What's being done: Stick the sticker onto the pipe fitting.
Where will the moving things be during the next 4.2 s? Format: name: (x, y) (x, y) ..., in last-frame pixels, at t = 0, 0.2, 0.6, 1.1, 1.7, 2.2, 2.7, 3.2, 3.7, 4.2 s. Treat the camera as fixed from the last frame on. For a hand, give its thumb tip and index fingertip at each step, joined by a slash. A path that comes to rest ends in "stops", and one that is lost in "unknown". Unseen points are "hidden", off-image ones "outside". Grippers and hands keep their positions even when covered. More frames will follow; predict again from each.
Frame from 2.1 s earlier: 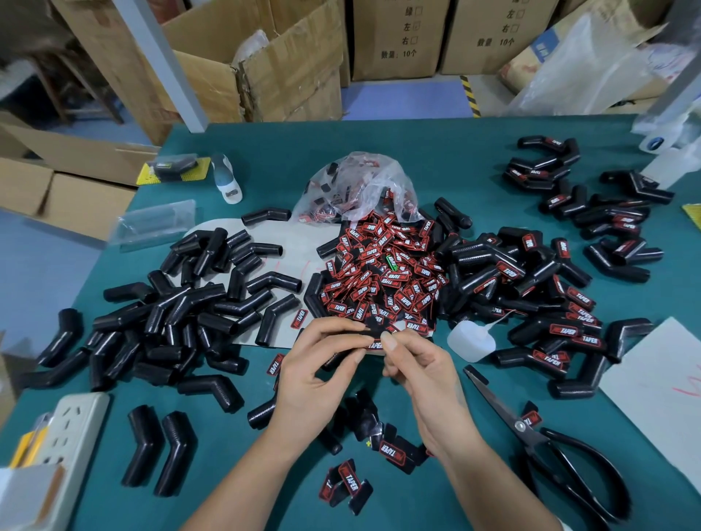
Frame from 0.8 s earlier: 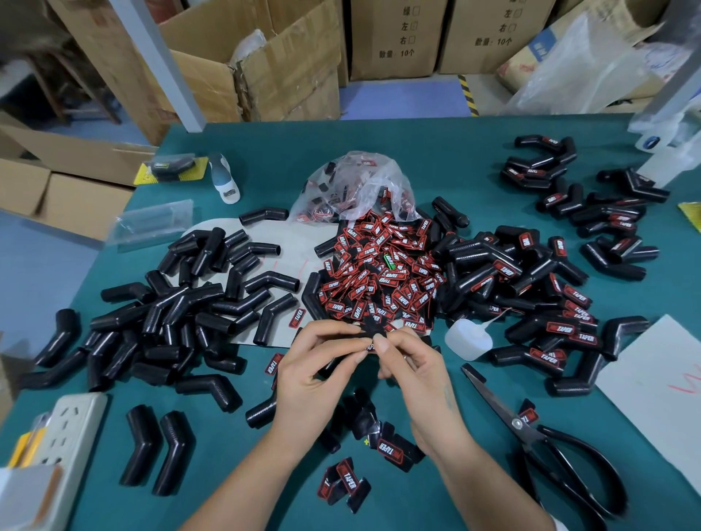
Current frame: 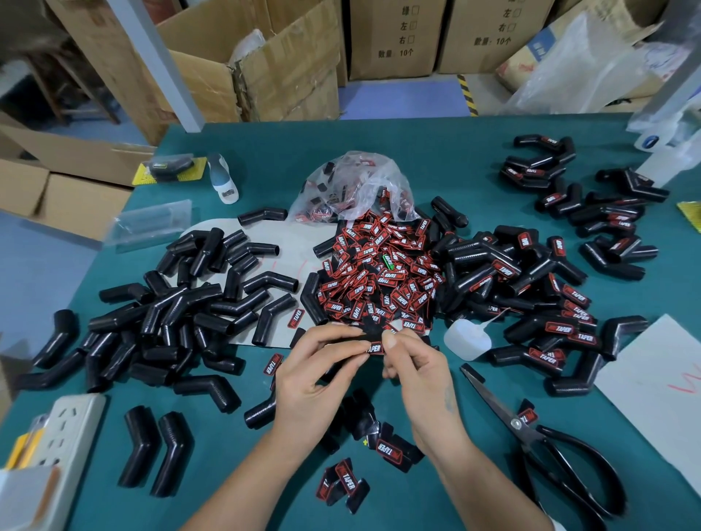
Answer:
left hand: (359, 352)/(363, 343) (357, 351)/(361, 341) (358, 353)/(361, 343) (355, 351)/(354, 344) (348, 341)/(356, 324) (355, 345)/(362, 332) (355, 348)/(360, 335) (357, 350)/(361, 337) (351, 346)/(364, 332) (346, 341)/(361, 327)
right hand: (385, 331)/(381, 370) (384, 331)/(377, 365) (379, 338)/(368, 351) (378, 338)/(364, 350) (376, 337)/(362, 346) (376, 340)/(364, 349) (370, 346)/(362, 351) (368, 350)/(367, 351) (374, 342)/(366, 346) (377, 344)/(363, 340)

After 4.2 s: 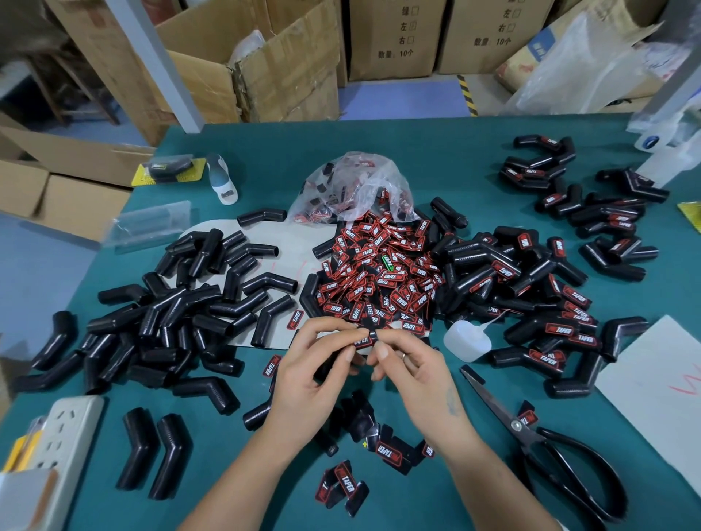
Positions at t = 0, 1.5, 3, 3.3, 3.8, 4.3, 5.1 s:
left hand: (346, 343)/(361, 328) (350, 349)/(354, 341) (349, 349)/(351, 342) (348, 350)/(348, 338) (343, 348)/(356, 335) (351, 356)/(340, 304) (354, 349)/(350, 311)
right hand: (376, 345)/(362, 341) (368, 352)/(351, 353) (370, 351)/(352, 349) (370, 349)/(353, 352) (378, 342)/(362, 343) (361, 355)/(359, 347) (375, 348)/(367, 353)

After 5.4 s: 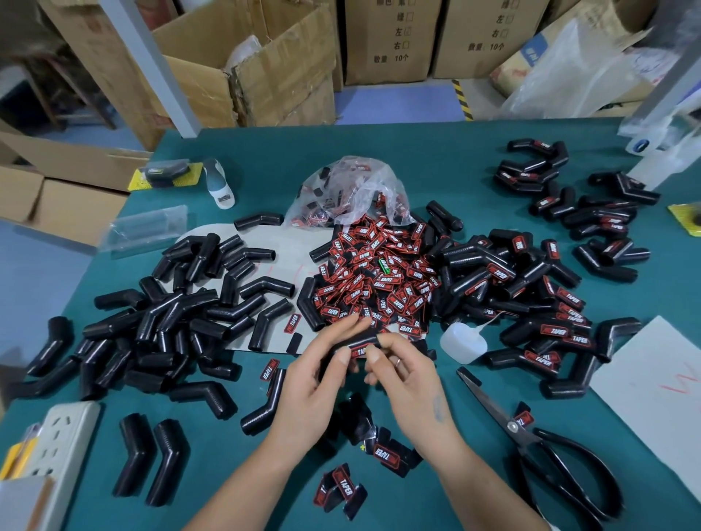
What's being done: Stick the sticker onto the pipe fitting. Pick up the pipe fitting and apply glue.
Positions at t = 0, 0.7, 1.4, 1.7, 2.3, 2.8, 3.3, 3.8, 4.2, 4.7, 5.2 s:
black elbow pipe fitting with red sticker: (350, 347) (445, 263) (486, 242) (441, 263) stops
plain black elbow pipe fitting: (265, 285) (265, 285) (265, 285) (267, 285) (273, 287) (354, 360) (346, 353) (346, 357) (346, 356) (346, 360) (347, 361)
translucent white glue bottle with long nozzle: (463, 343) (463, 343) (463, 343) (463, 343) (463, 342) (488, 344) (499, 354) (483, 371) (484, 374) (492, 372) (492, 374)
left hand: (345, 344)/(355, 313) (442, 272)/(461, 244) (486, 263)/(505, 223) (334, 273)/(344, 256) (286, 295)/(277, 277) (350, 368)/(348, 318) (347, 360)/(340, 311) (345, 360)/(339, 315) (345, 362)/(341, 316) stops
right hand: (368, 348)/(360, 355) (377, 342)/(378, 335) (380, 342)/(372, 342) (377, 346)/(363, 350) (451, 348)/(463, 328) (483, 348)/(483, 322) (475, 374)/(496, 348) (465, 375)/(484, 350) stops

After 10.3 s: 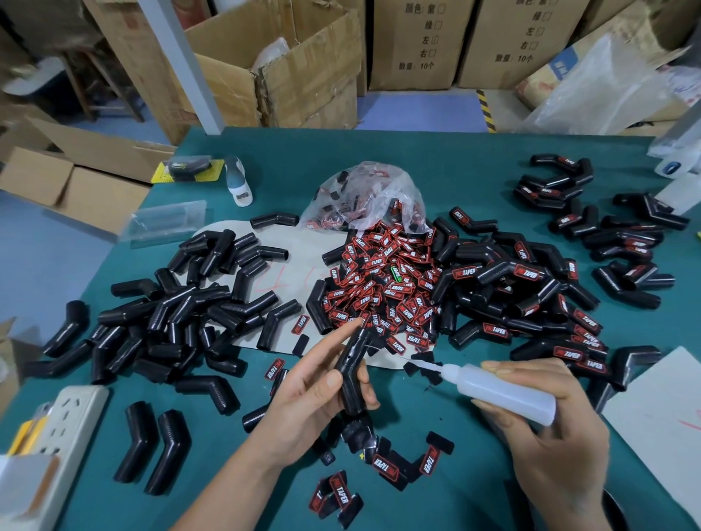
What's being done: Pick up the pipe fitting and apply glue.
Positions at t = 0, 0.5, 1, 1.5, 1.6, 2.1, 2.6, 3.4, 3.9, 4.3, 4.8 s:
translucent white glue bottle with long nozzle: (505, 394) (499, 399) (505, 397) (496, 400) (500, 397) (498, 400) (505, 394) (503, 398) (495, 403) (500, 399) (492, 407)
right hand: (483, 393)/(502, 374) (476, 397)/(497, 379) (478, 400)/(499, 379) (474, 405)/(494, 381) (477, 401)/(497, 380) (475, 402)/(495, 380) (481, 395)/(501, 376) (481, 396)/(498, 378) (477, 403)/(490, 381) (478, 400)/(495, 379) (473, 406)/(485, 386)

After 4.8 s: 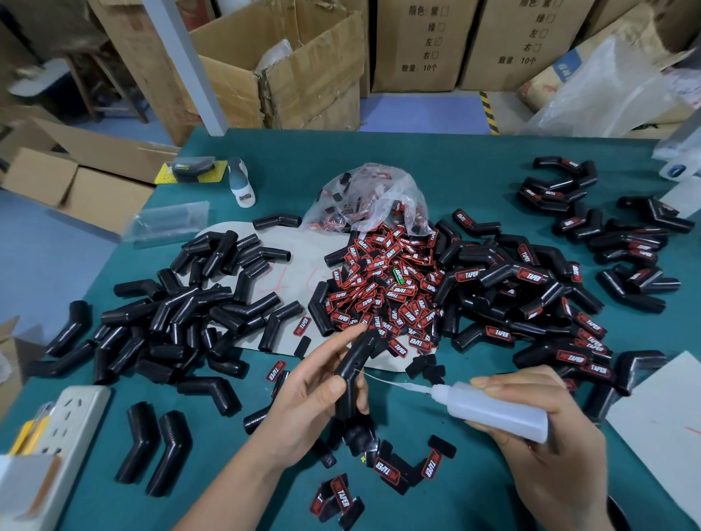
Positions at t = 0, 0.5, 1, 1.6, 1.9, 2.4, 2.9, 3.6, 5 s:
translucent white glue bottle with long nozzle: (496, 412) (497, 411) (500, 410) (498, 410) (501, 408) (505, 406) (502, 410) (514, 402) (506, 406)
right hand: (477, 411)/(489, 391) (477, 408)/(492, 392) (479, 408)/(494, 392) (482, 408)/(495, 391) (481, 409)/(495, 390) (481, 403)/(501, 388) (482, 408)/(495, 392) (486, 404)/(508, 383) (485, 405)/(500, 387)

